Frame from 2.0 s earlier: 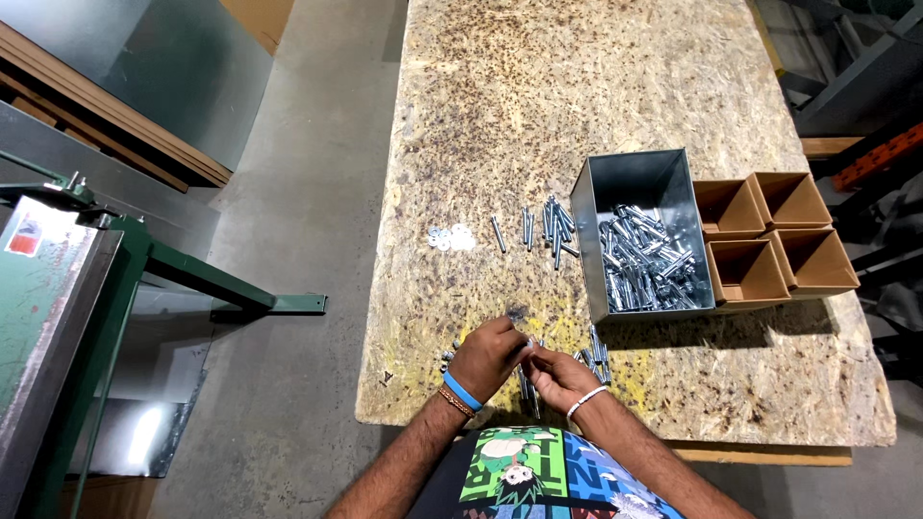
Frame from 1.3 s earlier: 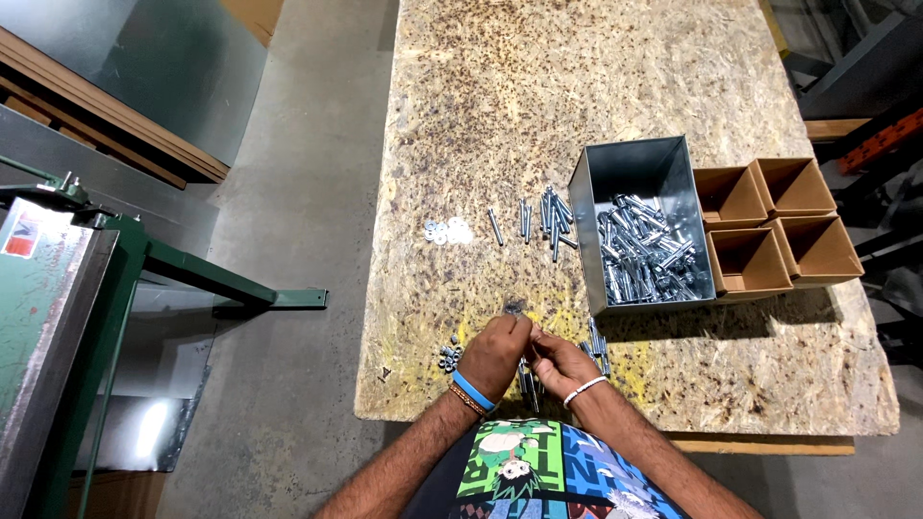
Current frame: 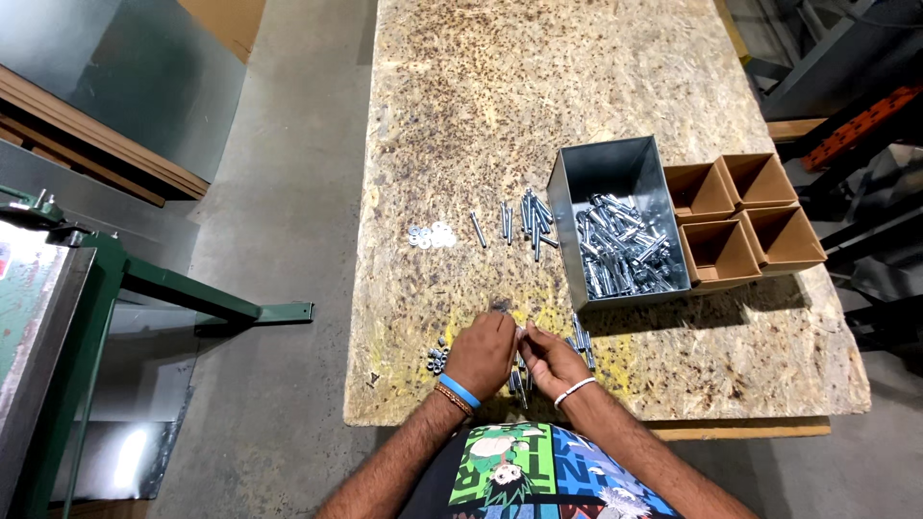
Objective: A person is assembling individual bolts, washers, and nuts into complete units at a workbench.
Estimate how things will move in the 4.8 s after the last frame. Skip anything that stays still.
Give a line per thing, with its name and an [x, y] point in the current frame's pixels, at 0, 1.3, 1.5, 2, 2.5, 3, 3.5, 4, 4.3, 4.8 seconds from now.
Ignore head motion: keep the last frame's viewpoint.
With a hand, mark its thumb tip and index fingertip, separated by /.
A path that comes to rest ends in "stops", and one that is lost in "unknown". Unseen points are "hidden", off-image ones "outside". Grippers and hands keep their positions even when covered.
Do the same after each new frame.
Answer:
steel bolt: [477, 229] [477, 229] [477, 229] [492, 243] [508, 258] [512, 316] [538, 325] [535, 323] [535, 323] [500, 341]
steel anchor sleeve: hidden hidden [583, 342] [537, 315] [533, 319] [514, 340] [538, 331] [534, 327] [536, 328] [502, 347]
flat washer: hidden hidden hidden hidden hidden hidden hidden hidden [445, 249] [494, 331]
left hand: [520, 336]/[508, 336] [576, 321]/[559, 325] [568, 319]/[553, 325] [487, 229]/[463, 212] [500, 250]/[496, 231] [513, 304]/[514, 300] [425, 239]/[418, 230] [431, 241]/[428, 230] [458, 247]/[452, 243] [494, 326]/[490, 321]
right hand: [529, 322]/[529, 328] [593, 336]/[590, 325] [566, 340]/[582, 330] [537, 314]/[533, 313] [528, 316]/[529, 304] [513, 321]/[520, 291] [541, 324]/[533, 318] [542, 321]/[538, 308] [541, 319]/[536, 316] [506, 329]/[500, 332]

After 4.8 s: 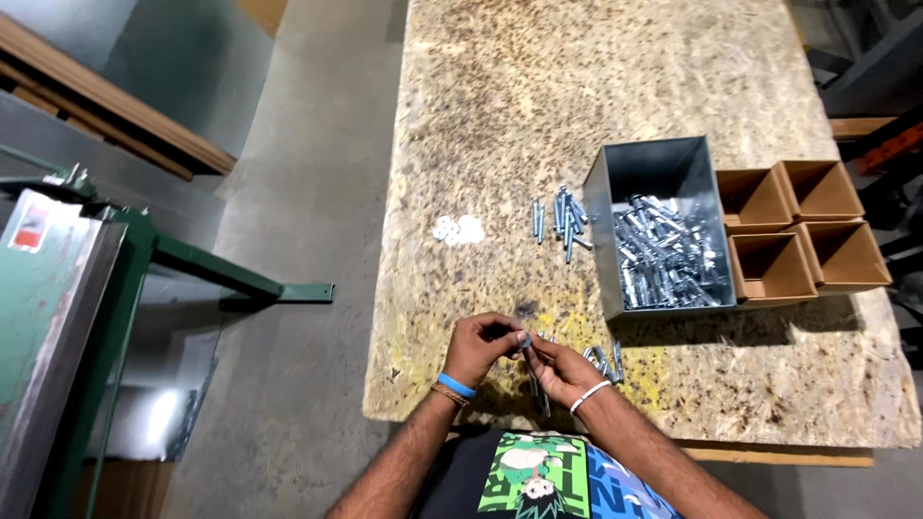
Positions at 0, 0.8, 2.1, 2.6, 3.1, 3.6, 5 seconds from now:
steel bolt: [526, 345] [522, 350] [529, 351] [527, 344] [529, 342] [560, 335] hidden
flat washer: [524, 339] [522, 347] hidden [526, 340] [528, 339] [557, 332] hidden
hex nut: hidden [460, 345] hidden [529, 342] [532, 341] [557, 330] hidden
left hand: [524, 334]/[520, 328] [468, 346]/[454, 345] [531, 352]/[541, 349] [527, 350]/[525, 336] [540, 348]/[521, 336] [543, 336]/[553, 326] [529, 218]/[520, 217]
right hand: [533, 333]/[527, 335] [530, 343]/[528, 345] [532, 343]/[531, 340] [537, 339]/[533, 338] [538, 336]/[538, 337] [557, 318]/[561, 320] [600, 356]/[607, 348]

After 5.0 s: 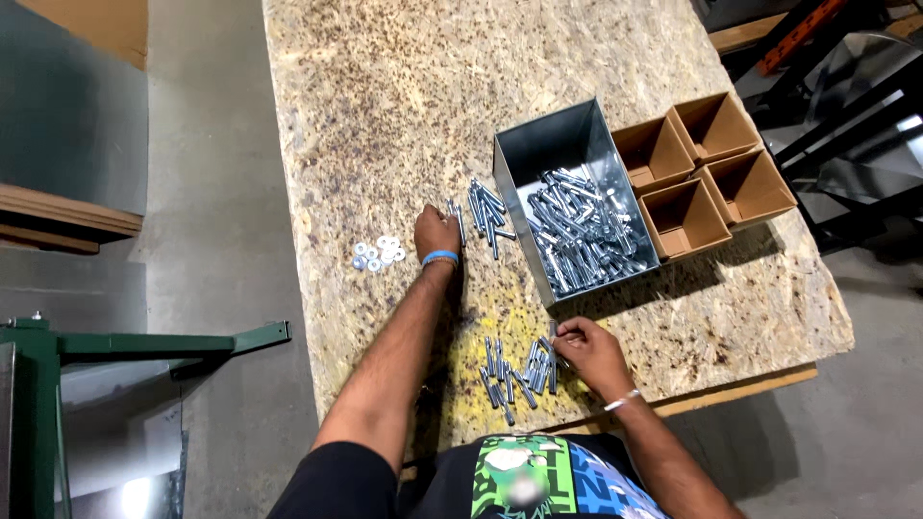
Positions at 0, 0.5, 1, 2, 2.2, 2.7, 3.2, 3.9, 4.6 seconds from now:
steel bolt: [450, 215] hidden hidden [444, 345] [453, 353] [495, 339] [488, 350] [481, 368] [487, 361]
steel anchor sleeve: [554, 333] [554, 321] [525, 356] [459, 373] [463, 362] [499, 343] [493, 353] hidden hidden
flat washer: hidden hidden hidden hidden hidden [358, 257] [455, 344] [481, 361] [488, 356]
hex nut: hidden hidden hidden hidden hidden hidden hidden [429, 388] [464, 378]
left hand: [451, 217]/[442, 219] [458, 222]/[448, 217] [459, 244]/[451, 237] [442, 338]/[440, 324] [426, 332]/[431, 330] [371, 263]/[359, 255] [462, 346]/[455, 334] [433, 396]/[430, 381] [469, 382]/[462, 373]
right hand: [552, 346]/[558, 334] [563, 327]/[568, 324] [529, 354]/[519, 333] [452, 372]/[448, 329] [458, 354]/[451, 325] [500, 336]/[494, 319] [493, 340]/[491, 337] [487, 353]/[487, 355] [495, 351]/[495, 350]

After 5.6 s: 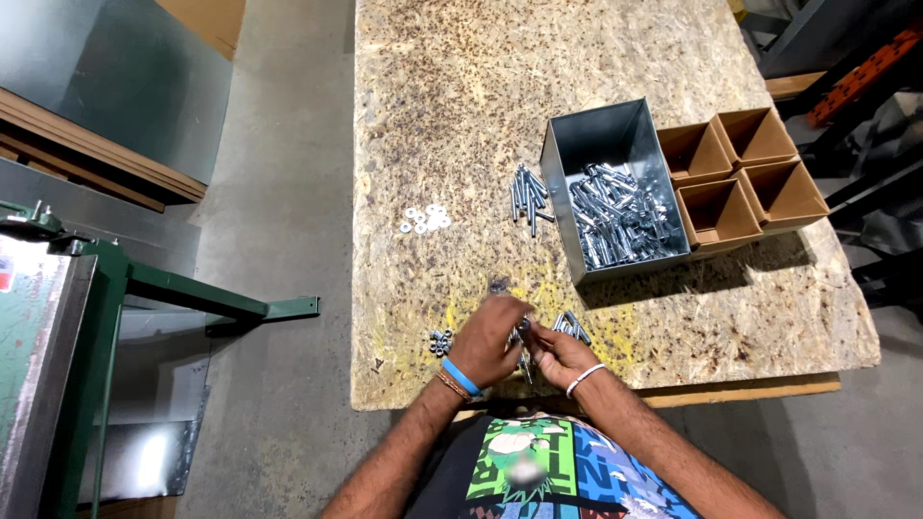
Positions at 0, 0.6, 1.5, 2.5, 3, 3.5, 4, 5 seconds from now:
steel bolt: hidden hidden hidden hidden [501, 241] [496, 266] [518, 310] [533, 306]
steel anchor sleeve: hidden hidden hidden [579, 304] [553, 299] [515, 314] [520, 322] [534, 312]
left hand: [521, 336]/[531, 316] [530, 321]/[521, 320] [506, 325]/[514, 299] [521, 218]/[506, 200] [504, 253]/[492, 220] [503, 272]/[490, 242] [519, 301]/[520, 293] [472, 262]/[472, 255]
right hand: [532, 322]/[530, 320] [538, 312]/[540, 312] [614, 192]/[624, 168] [590, 297]/[588, 292] [559, 305]/[561, 306] [520, 314]/[509, 311] [521, 313]/[518, 301] [536, 304]/[532, 300]

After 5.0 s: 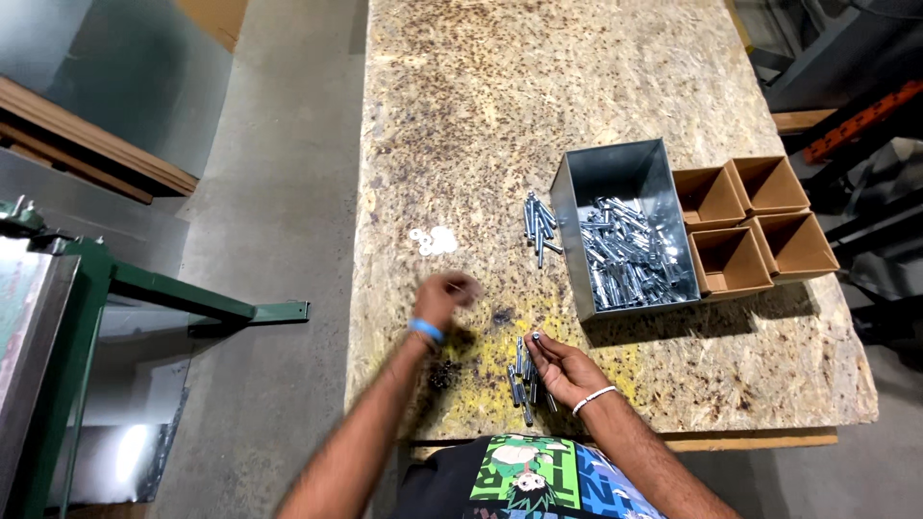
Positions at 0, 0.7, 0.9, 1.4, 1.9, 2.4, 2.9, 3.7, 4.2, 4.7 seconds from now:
steel bolt: [537, 339] [510, 349] [516, 348] [514, 344] [517, 342] [518, 342] [522, 341] [520, 323] [523, 326] [523, 331]
flat washer: [466, 290] [510, 347] [516, 345] [514, 343] [517, 341] [518, 341] [519, 333] [520, 320] [523, 325] hidden
hex nut: hidden hidden hidden [483, 336] [511, 343] [514, 341] [516, 335] [520, 324] [523, 328] hidden
left hand: [480, 293]/[480, 285] [468, 331]/[468, 323] [457, 367]/[446, 352] [484, 341]/[479, 332] [517, 350]/[518, 340] [516, 348]/[511, 345] [524, 341]/[513, 337] [519, 328]/[518, 319] [522, 334]/[521, 325] [518, 339]/[521, 332]
right hand: [540, 337]/[536, 332] [518, 349]/[513, 345] [523, 347]/[518, 343] [524, 342]/[519, 339] [525, 340]/[523, 338] [525, 340]/[521, 337] [523, 336]/[521, 327] [530, 319]/[529, 314] [532, 322]/[533, 316] [530, 326]/[530, 320]

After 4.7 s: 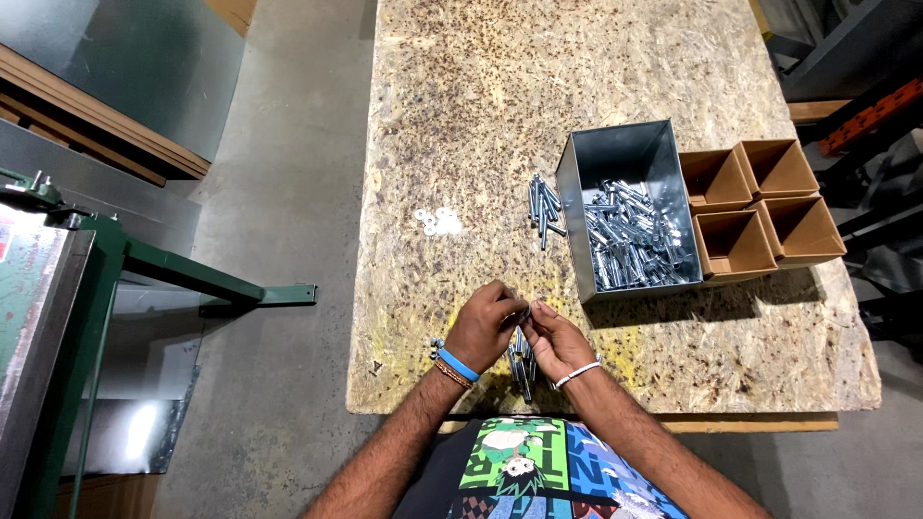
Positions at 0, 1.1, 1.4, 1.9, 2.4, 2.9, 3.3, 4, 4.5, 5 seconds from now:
steel bolt: [526, 313] [526, 312] [521, 308] [523, 309] [524, 310] [538, 321] [585, 265] hidden hidden hidden
steel anchor sleeve: hidden hidden hidden hidden hidden hidden [594, 376] [594, 376] [605, 371] [554, 326]
steel bolt: hidden hidden hidden hidden hidden hidden hidden hidden [527, 217] [485, 286]
left hand: [521, 316]/[523, 310] [518, 310]/[532, 305] [526, 313]/[513, 302] [513, 315]/[530, 292] [506, 318]/[527, 302] [532, 327]/[540, 322] [515, 324]/[530, 316] [506, 292]/[499, 285] [529, 216]/[523, 220] [477, 262]/[470, 251]
right hand: [533, 308]/[534, 302] [530, 310]/[529, 302] [531, 310]/[531, 303] [532, 309]/[532, 302] [534, 307]/[536, 301] [535, 305]/[546, 308] [578, 259]/[589, 250] [594, 363]/[612, 358] [604, 361]/[597, 349] [553, 333]/[551, 318]

